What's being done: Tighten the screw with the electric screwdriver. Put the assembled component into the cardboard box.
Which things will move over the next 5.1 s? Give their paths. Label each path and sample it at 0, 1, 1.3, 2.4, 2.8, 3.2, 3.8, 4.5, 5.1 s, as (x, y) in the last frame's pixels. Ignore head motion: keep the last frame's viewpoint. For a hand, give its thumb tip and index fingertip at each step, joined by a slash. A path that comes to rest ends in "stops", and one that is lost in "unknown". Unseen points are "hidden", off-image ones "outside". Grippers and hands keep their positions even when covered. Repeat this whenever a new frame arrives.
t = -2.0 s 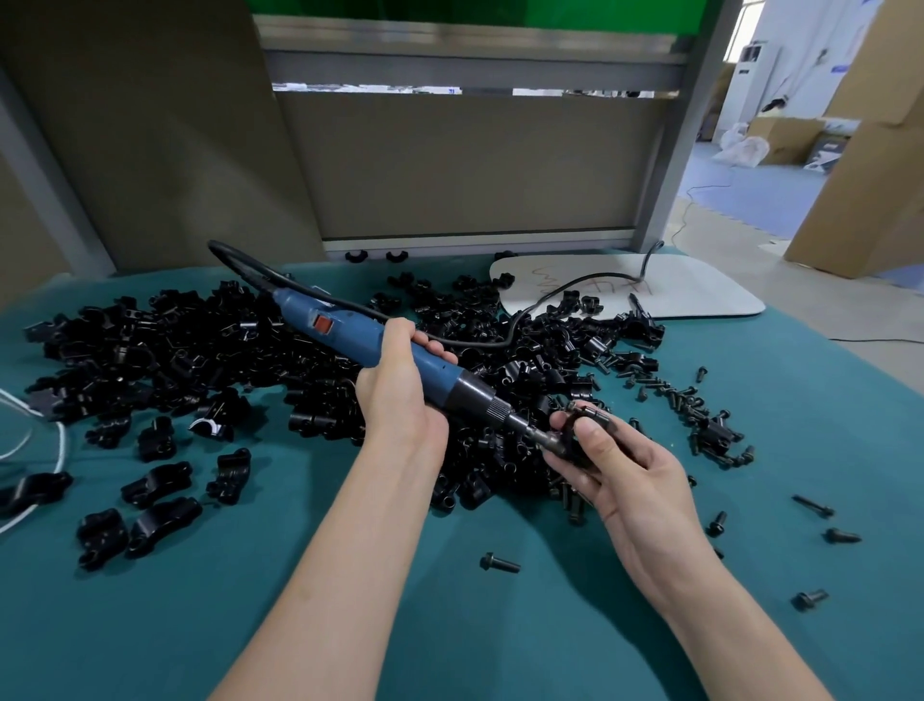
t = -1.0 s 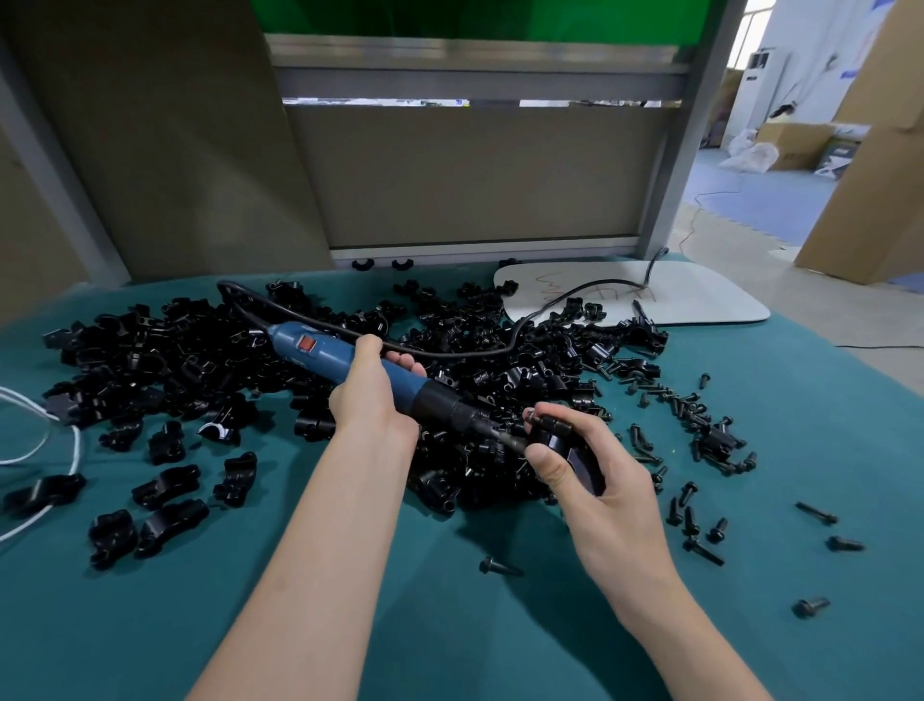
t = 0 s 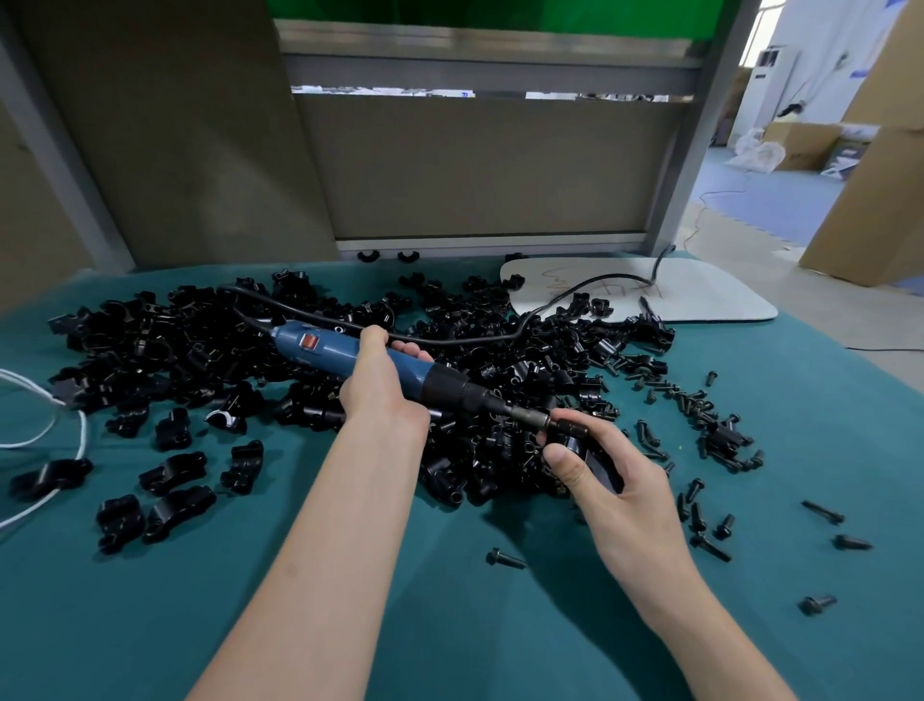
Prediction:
blue electric screwdriver: (404, 373) (411, 377) (415, 379) (352, 380) stops
assembled black clamp: (586, 452) (589, 452) (590, 453) (594, 495) outside hidden hidden hidden hidden
black plastic clamp body: hidden hidden hidden hidden hidden hidden hidden (244, 413) (195, 394)
left hand: (399, 332)/(396, 344) (409, 337)/(406, 347) (416, 344)/(406, 349) (590, 480)/(579, 468) outside outside (293, 502)/(210, 452) (261, 416)/(239, 402) (202, 366)/(224, 360)
right hand: (551, 450)/(549, 419) (552, 447)/(552, 414) (554, 456)/(555, 416) (603, 474)/(569, 442) outside outside (469, 477)/(487, 428) (534, 389)/(523, 367) (529, 394)/(518, 370)

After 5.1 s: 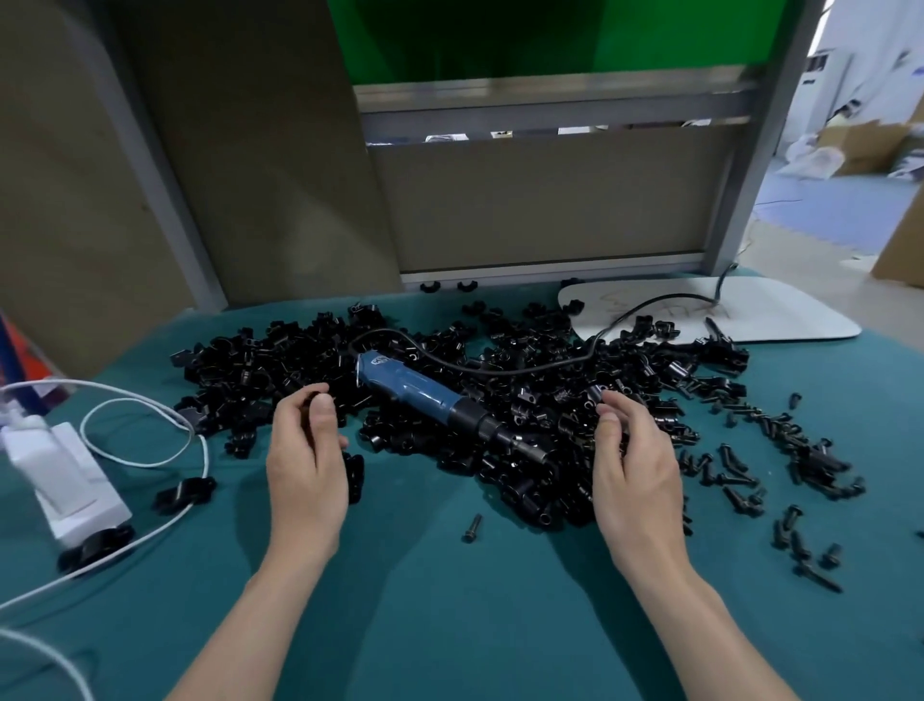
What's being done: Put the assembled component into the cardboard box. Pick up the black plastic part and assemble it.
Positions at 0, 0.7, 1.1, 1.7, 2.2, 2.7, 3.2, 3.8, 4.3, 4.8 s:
black plastic clamp body: (312, 419) (524, 433) (752, 377) (802, 404) (761, 387) (585, 453) (555, 462) (565, 470) (592, 469) (794, 473)
black plastic clamp half: hidden hidden hidden (728, 391) (564, 380) (506, 452) (540, 466) (552, 478) (576, 476) hidden
left hand: (319, 394)/(333, 389) (483, 415)/(516, 438) (636, 340)/(635, 350) (731, 389)/(737, 373) (578, 392)/(578, 363) (521, 466)/(505, 429) (566, 498)/(554, 460) (582, 495)/(574, 476) (591, 510)/(569, 463) (670, 505)/(667, 483)
right hand: (612, 418)/(598, 395) (522, 437)/(517, 415) (761, 375)/(746, 369) (813, 399)/(785, 391) (781, 374)/(742, 374) (590, 430)/(568, 418) (562, 463)/(545, 437) (569, 457)/(548, 440) (596, 452)/(577, 431) (823, 453)/(764, 451)

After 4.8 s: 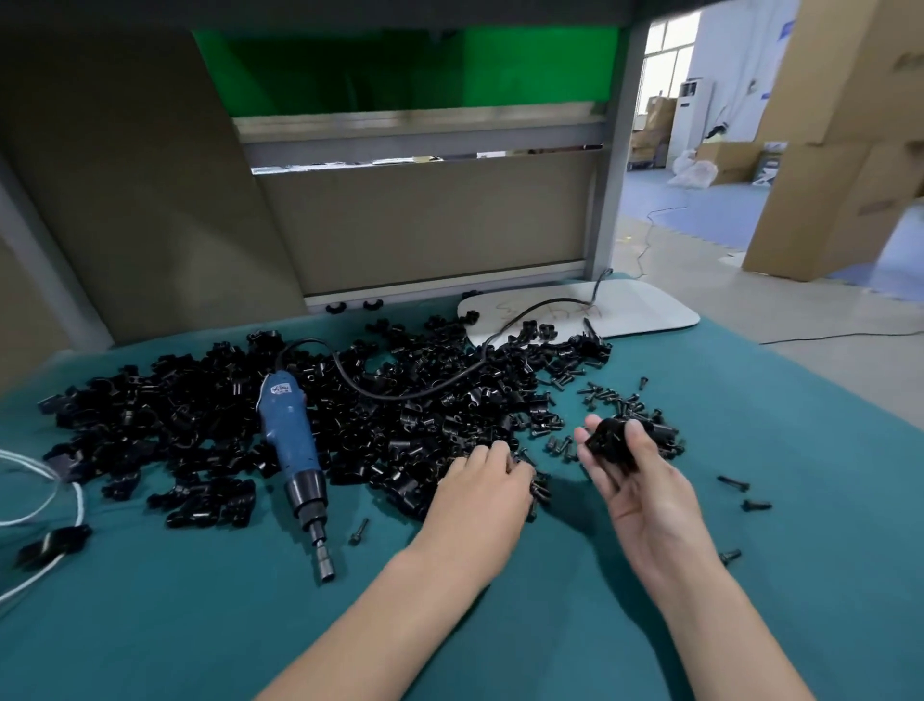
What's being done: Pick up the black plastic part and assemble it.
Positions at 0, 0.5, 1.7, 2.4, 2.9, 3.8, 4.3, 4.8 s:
black plastic clamp body: (614, 442) (599, 445) (509, 502) stops
dark metal screw: hidden (542, 485) (472, 484) stops
left hand: (528, 483)/(528, 465) (545, 477)/(547, 463) (469, 477)/(477, 483) (474, 493)/(478, 483) (475, 493)/(476, 485) (471, 486)/(478, 498) (466, 482)/(473, 518) (464, 477)/(471, 516)
right hand: (628, 423)/(595, 427) (613, 426)/(585, 430) (485, 495)/(477, 474) (488, 502)/(478, 480) (486, 507)/(474, 485) stops

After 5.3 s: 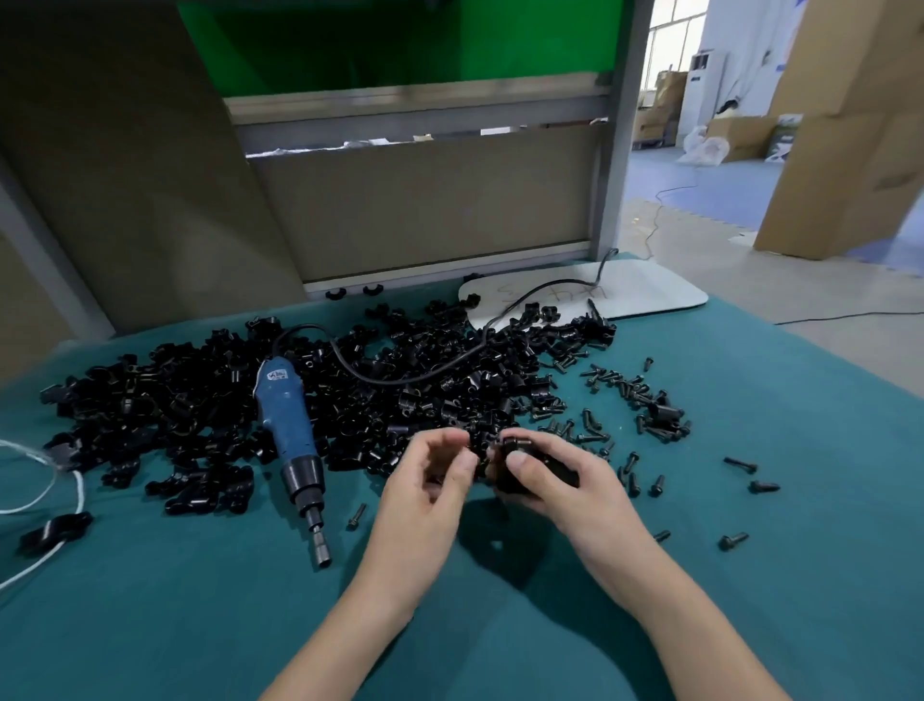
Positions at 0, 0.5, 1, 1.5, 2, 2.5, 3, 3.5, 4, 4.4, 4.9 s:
black plastic clamp body: (528, 467) (701, 423) (567, 439) (522, 467) stops
dark metal screw: (513, 442) (714, 394) hidden hidden hidden hidden hidden hidden hidden hidden hidden
dark metal screw: hidden (592, 435) (516, 442) (497, 478) (492, 469) (491, 467) (494, 473) (493, 473) (496, 477) (494, 474) (497, 483)
left hand: (472, 453)/(476, 438) (585, 423)/(576, 411) (507, 450)/(510, 438) (501, 483)/(504, 475) (506, 475)/(497, 459) (495, 466)/(496, 486) (507, 480)/(498, 472) (499, 473)/(499, 490) (499, 478)/(501, 488) (499, 475)/(499, 492) (501, 486)/(501, 483)
right hand: (507, 453)/(497, 433) (725, 403)/(698, 394) (574, 415)/(545, 410) (521, 443)/(499, 435) (520, 445)/(496, 443) (512, 450)/(494, 439) (514, 444)/(495, 435) (517, 449)/(495, 439) stops

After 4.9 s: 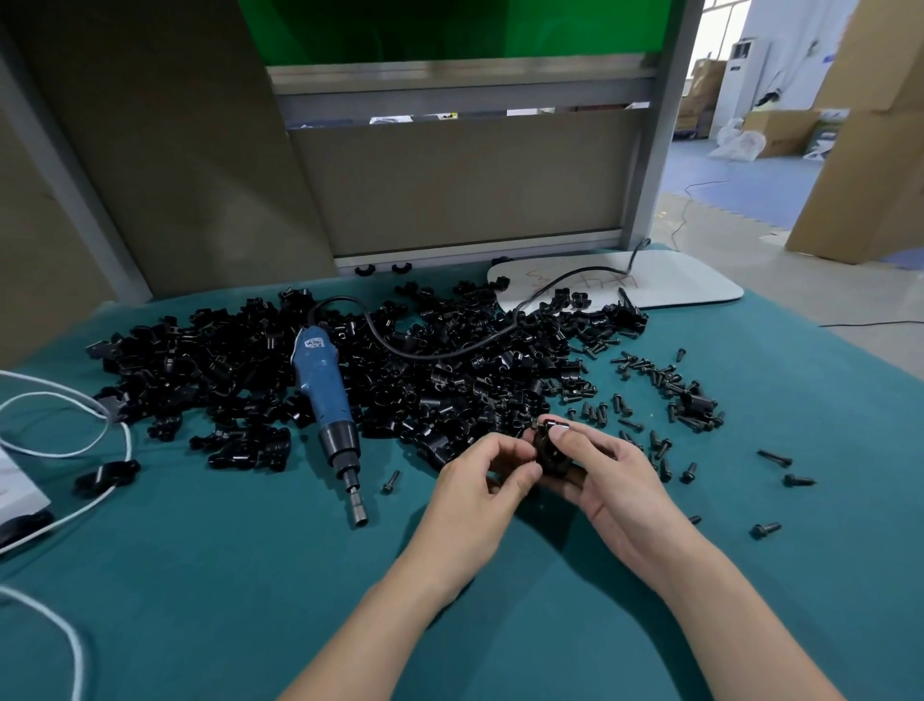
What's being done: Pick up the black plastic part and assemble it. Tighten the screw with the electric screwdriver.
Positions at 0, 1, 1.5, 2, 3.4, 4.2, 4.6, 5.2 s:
blue electric screwdriver: (333, 409) (342, 401) (423, 295) (431, 345) (437, 357) (409, 378) (415, 371) (421, 372)
black plastic clamp body: (553, 448) (569, 439) (582, 427) (583, 428) (587, 428) (572, 418) (573, 425) (576, 429)
left hand: (535, 461)/(535, 458) (361, 386)/(341, 404) (444, 254)/(434, 269) (449, 310)/(436, 324) (456, 324)/(443, 329) (410, 347)/(404, 356) (419, 339)/(413, 350) (424, 342)/(419, 350)
right hand: (554, 428)/(531, 422) (574, 420)/(547, 414) (580, 405)/(559, 397) (579, 410)/(561, 403) (584, 410)/(566, 404) (541, 420)/(550, 387) (541, 427)/(543, 394) (540, 431)/(544, 403)

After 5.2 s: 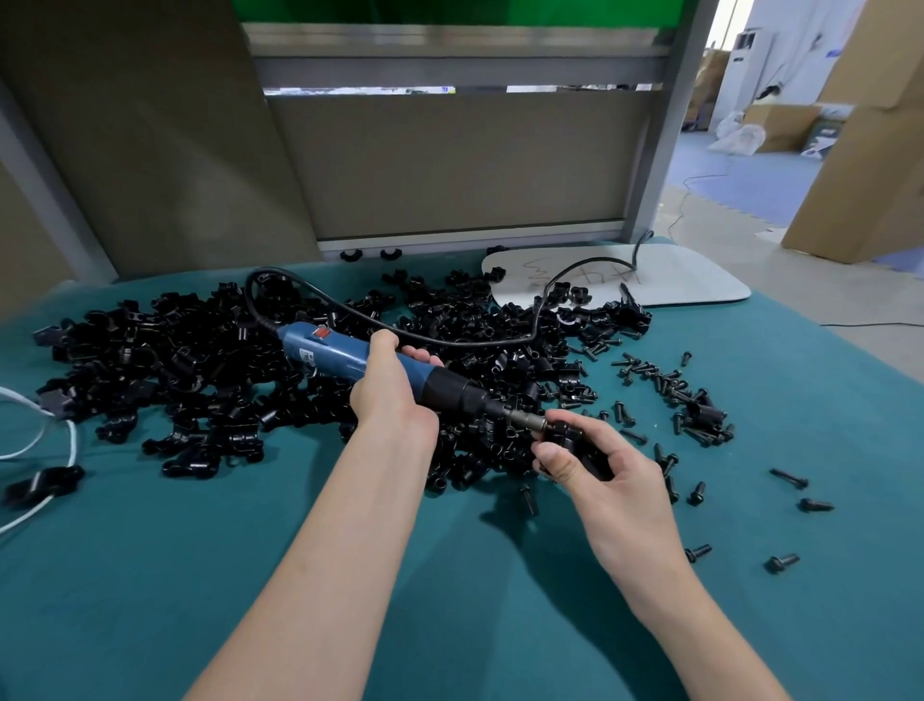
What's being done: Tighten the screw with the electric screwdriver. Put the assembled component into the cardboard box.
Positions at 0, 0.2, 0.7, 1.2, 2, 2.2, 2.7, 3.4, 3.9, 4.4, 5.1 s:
blue electric screwdriver: (406, 374) (408, 377) (410, 381) (408, 384) (409, 384) (397, 372) (390, 393) stops
black plastic clamp body: (579, 448) (578, 447) (579, 447) (572, 450) (560, 456) (582, 456) (580, 507) hidden hidden hidden hidden
left hand: (411, 340)/(404, 349) (412, 341)/(405, 353) (414, 345)/(410, 357) (409, 349)/(405, 359) (401, 341)/(397, 356) (383, 338)/(384, 342) (596, 505)/(584, 470) outside (264, 504)/(210, 451) (222, 391)/(162, 358) (229, 326)/(196, 304)
right hand: (538, 450)/(544, 416) (539, 447)/(544, 414) (541, 445)/(545, 411) (533, 450)/(533, 421) (521, 462)/(527, 423) (538, 454)/(546, 422) (607, 450)/(562, 443) outside (362, 532)/(353, 482) (248, 440)/(242, 395) (251, 433)/(240, 406)

